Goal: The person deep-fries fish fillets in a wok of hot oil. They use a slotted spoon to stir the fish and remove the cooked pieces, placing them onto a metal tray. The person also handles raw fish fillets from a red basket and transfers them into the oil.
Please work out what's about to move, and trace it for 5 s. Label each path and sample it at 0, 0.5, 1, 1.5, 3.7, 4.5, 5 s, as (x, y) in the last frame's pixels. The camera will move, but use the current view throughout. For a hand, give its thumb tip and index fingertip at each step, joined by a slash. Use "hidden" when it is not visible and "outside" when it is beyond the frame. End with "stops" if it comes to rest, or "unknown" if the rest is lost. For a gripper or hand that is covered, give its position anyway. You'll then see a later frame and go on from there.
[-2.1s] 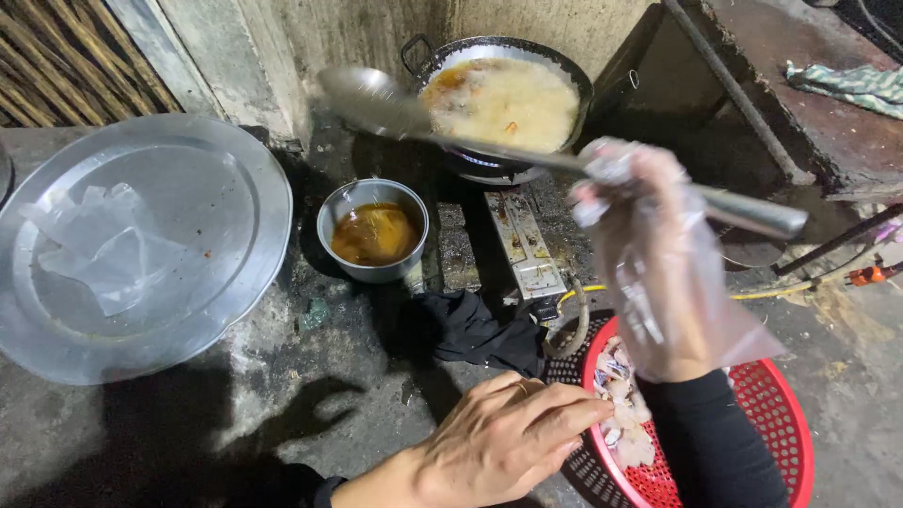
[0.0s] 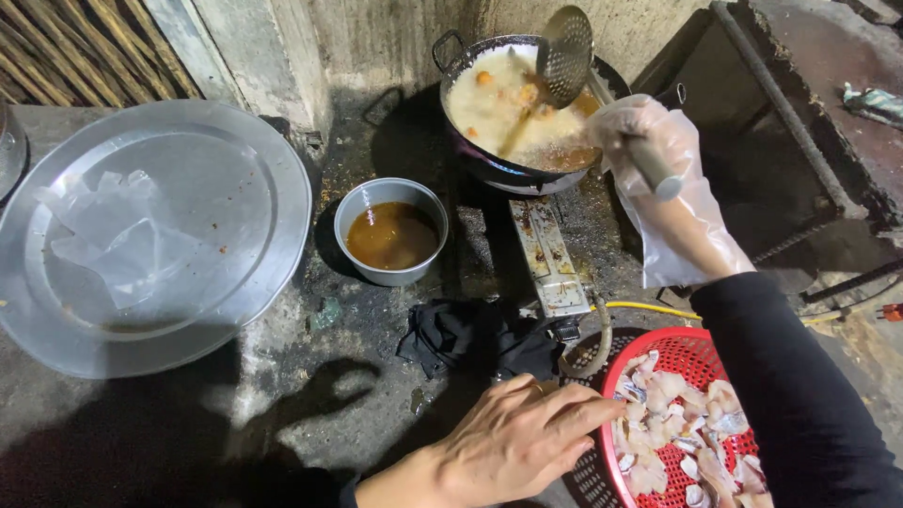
long-handled metal slotted spoon: (600, 95) (639, 127) (656, 175) (699, 159) (606, 109) (605, 120) (550, 169)
golden fried fish pieces: (519, 96) (514, 105) (514, 105) (557, 111) (513, 122) stops
right hand: (614, 133)/(613, 138) (718, 185)/(666, 158) (713, 162)/(708, 172) (775, 151)/(748, 146) (614, 135)/(628, 157) (612, 142)/(610, 164) (615, 200)/(585, 222)

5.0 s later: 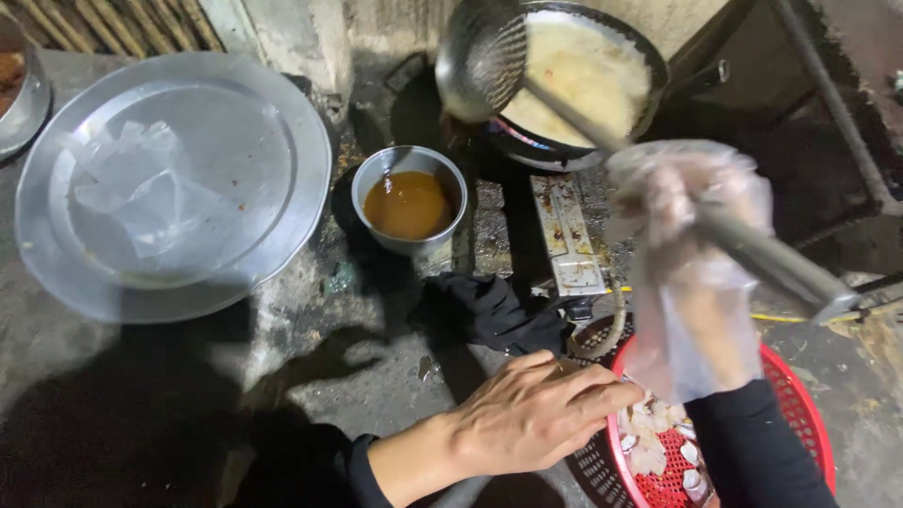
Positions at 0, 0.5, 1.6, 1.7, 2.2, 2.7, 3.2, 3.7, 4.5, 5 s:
long-handled metal slotted spoon: (593, 134) (448, 218) (463, 216) (461, 218) (535, 186) (634, 116) (614, 115) (646, 113) (652, 179) (670, 127)
golden fried fish pieces: (562, 76) (562, 76) (562, 76) (562, 76) (562, 76) (562, 76) (562, 76) (562, 76) (562, 76) (598, 70)
left hand: (600, 418)/(636, 390) (587, 416)/(623, 383) (605, 448)/(643, 417) (608, 453)/(647, 426) (609, 479)/(665, 472) (612, 479)/(659, 473) (602, 469)/(654, 461) (603, 468)/(644, 456) stops
right hand: (662, 169)/(623, 194) (460, 243)/(460, 246) (503, 319)/(497, 259) (485, 312)/(486, 275) (615, 276)/(577, 245) (646, 238)/(638, 188) (630, 220)/(623, 182) (649, 225)/(652, 173) (673, 211)/(679, 198) (682, 201)/(689, 205)

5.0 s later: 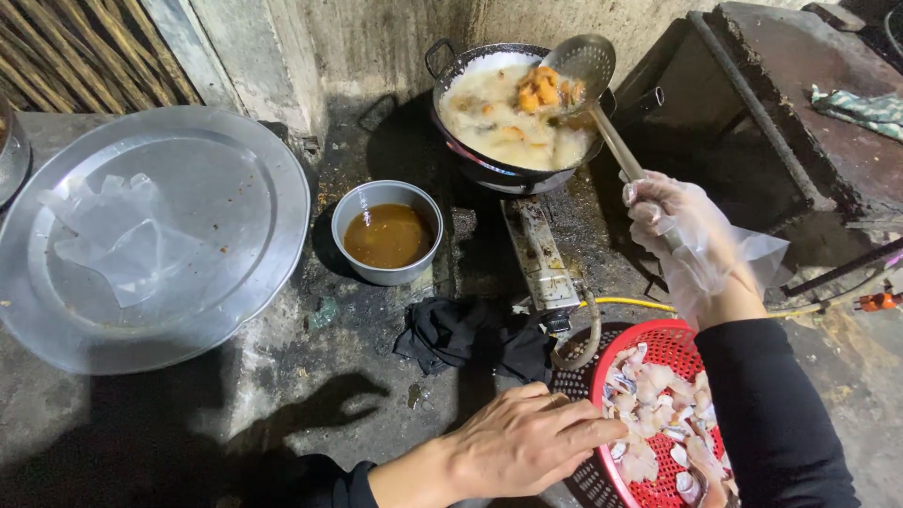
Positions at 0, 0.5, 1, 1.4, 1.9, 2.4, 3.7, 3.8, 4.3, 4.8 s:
long-handled metal slotted spoon: (612, 138) (615, 132) (611, 178) (609, 187) (575, 186) (572, 187) (551, 128) (544, 123) (542, 134) (530, 149)
golden fried fish pieces: (542, 93) (508, 110) (508, 110) (501, 108) (511, 109) (510, 112) (497, 104) (490, 109) (519, 121) (519, 121)
right hand: (631, 201)/(637, 204) (613, 205)/(616, 175) (623, 217)/(647, 218) (636, 213)/(629, 203) (589, 216)/(590, 208) (587, 204)/(571, 198) (561, 183)/(556, 186) (562, 188)/(553, 194) (568, 237)/(554, 199) (553, 228)/(543, 189)

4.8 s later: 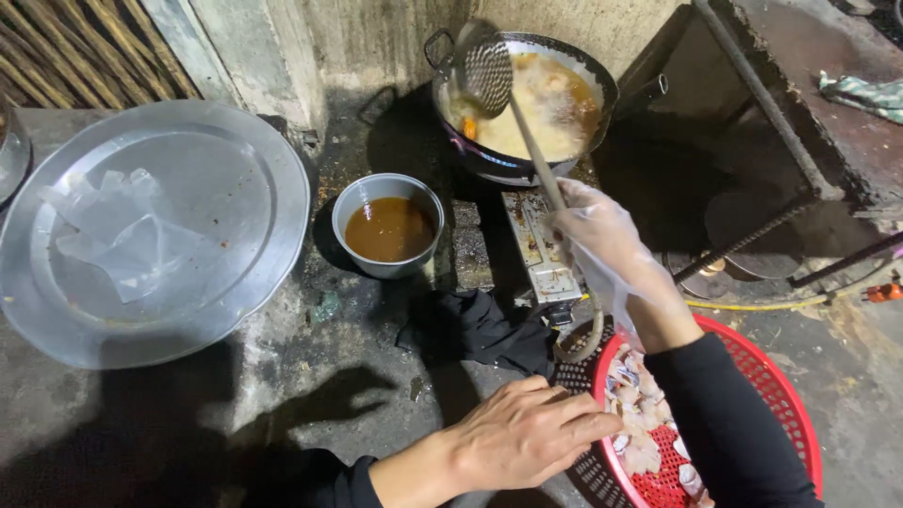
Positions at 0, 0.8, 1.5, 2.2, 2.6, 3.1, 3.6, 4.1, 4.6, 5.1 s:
long-handled metal slotted spoon: (529, 141) (550, 137) (541, 141) (595, 144) (554, 136) (608, 137) (563, 155) (558, 150) (551, 168) (575, 170)
left hand: (583, 443)/(619, 422) (576, 441)/(616, 421) (584, 450)/(626, 430) (592, 458)/(624, 440) (600, 460)/(637, 441) (610, 470)/(641, 453) (598, 460)/(627, 441) (599, 458)/(627, 440) (597, 456)/(621, 440) (594, 460)/(620, 445)
right hand: (553, 222)/(544, 182) (596, 223)/(581, 201) (563, 232)/(553, 193) (635, 269)/(609, 221) (589, 246)/(567, 191) (628, 255)/(615, 207) (586, 256)/(570, 223) (575, 252)/(560, 220) (594, 265)/(578, 219) (620, 268)/(600, 245)

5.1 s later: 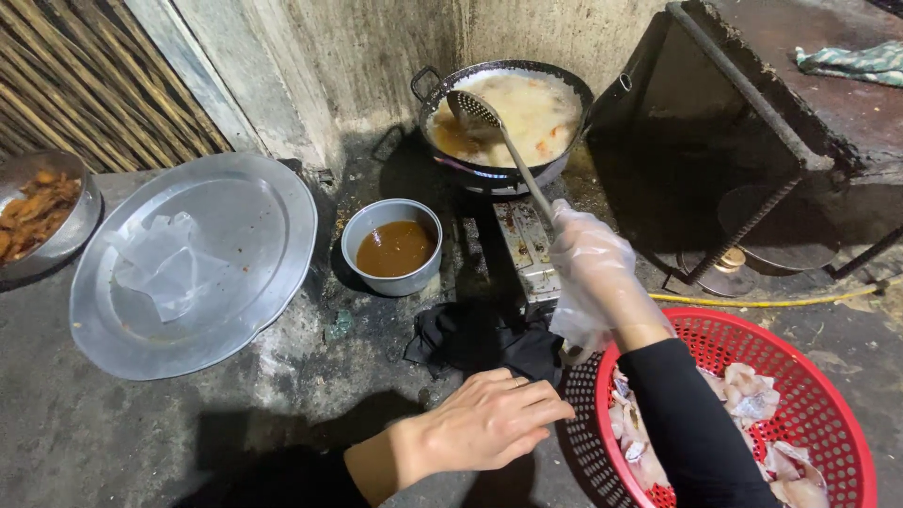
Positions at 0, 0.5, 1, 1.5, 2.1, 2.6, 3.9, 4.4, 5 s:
long-handled metal slotted spoon: (518, 161) (541, 139) (532, 131) (578, 122) (546, 129) (457, 244) (455, 265) stops
left hand: (544, 431)/(567, 414) (543, 434)/(565, 415) (541, 433)/(564, 413) (546, 434)/(570, 416) (546, 438)/(567, 418) (547, 437)/(569, 419) (558, 365)/(554, 350) (519, 437)/(526, 383) (448, 455)/(452, 405)
right hand: (573, 249)/(555, 230) (573, 232)/(554, 215) (558, 226)/(543, 186) (595, 215)/(600, 168) (568, 220)/(566, 177) (519, 292)/(494, 268) (666, 408)/(601, 365) (763, 407)/(759, 408) (768, 464)/(746, 440)

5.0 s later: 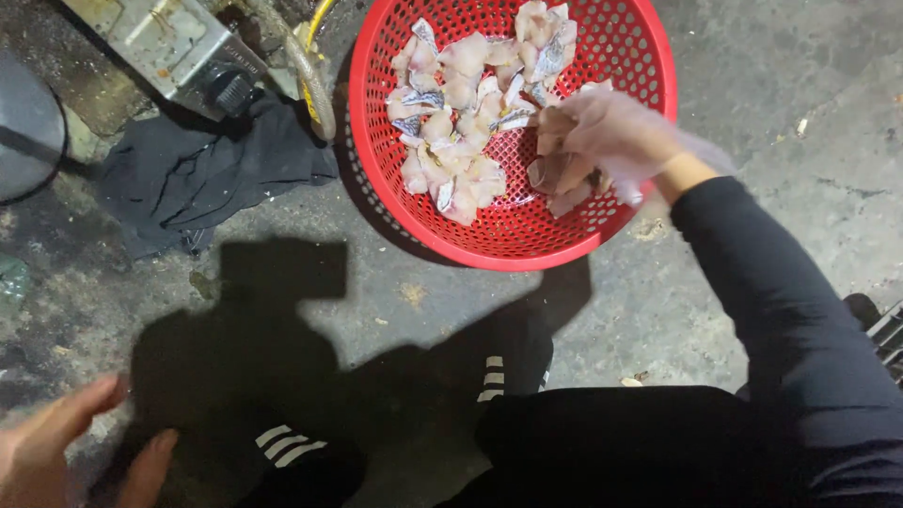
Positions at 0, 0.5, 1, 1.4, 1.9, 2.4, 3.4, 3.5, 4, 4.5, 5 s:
raw fish fillet piece: (483, 181) (468, 177) (478, 204) (531, 155) (505, 211) (505, 211) (505, 211) (505, 211) (501, 212) stops
left hand: (164, 433)/(109, 379) (189, 458)/(138, 405) (174, 443)/(132, 398) (173, 443)/(134, 387) (166, 438)/(136, 398) (164, 452)/(135, 402) (179, 469)/(160, 400) (177, 457)/(159, 401) stops
right hand: (567, 144)/(543, 124) (486, 176)/(464, 161) (482, 206)/(471, 192) (526, 154)/(519, 146) (490, 185)/(480, 170) (481, 195)/(472, 184) (493, 165)/(470, 139) (516, 198)/(479, 170) (433, 196)/(462, 199) (459, 176)/(455, 164) (486, 159)/(460, 157)

